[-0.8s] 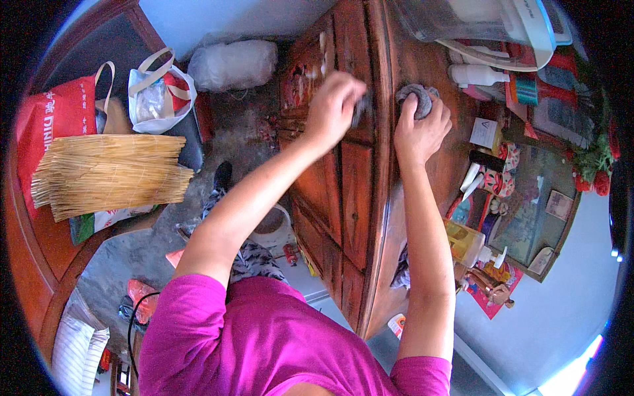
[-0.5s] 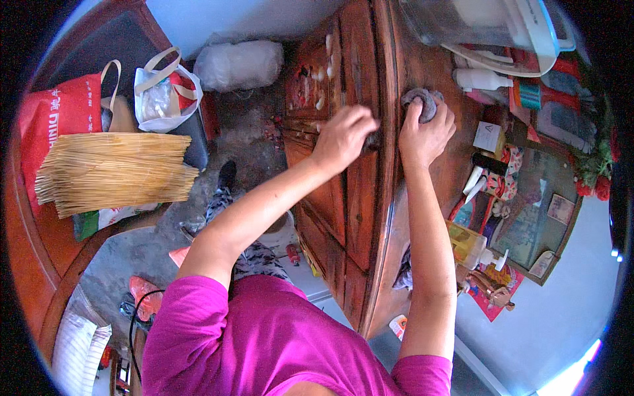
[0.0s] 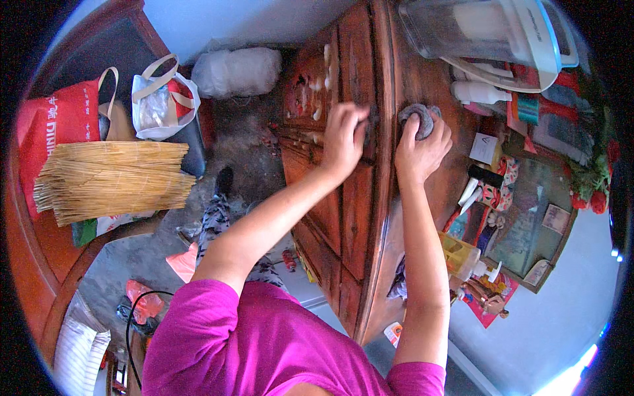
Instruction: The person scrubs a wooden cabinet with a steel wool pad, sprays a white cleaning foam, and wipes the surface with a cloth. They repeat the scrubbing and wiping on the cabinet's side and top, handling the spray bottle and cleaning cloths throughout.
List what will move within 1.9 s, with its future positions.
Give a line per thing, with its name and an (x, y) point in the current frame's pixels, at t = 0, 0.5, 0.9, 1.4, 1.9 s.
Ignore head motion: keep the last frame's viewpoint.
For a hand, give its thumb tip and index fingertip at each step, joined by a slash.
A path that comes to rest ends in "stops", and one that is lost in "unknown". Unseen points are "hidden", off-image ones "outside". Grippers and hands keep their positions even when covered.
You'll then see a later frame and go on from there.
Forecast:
dark steel wool pad: (365, 127) (358, 60) (356, 55) (368, 78) (367, 66)
left hand: (362, 123)/(365, 111) (349, 60)/(352, 53) (349, 54)/(345, 45) (356, 80)/(358, 72) (358, 61)/(359, 55)

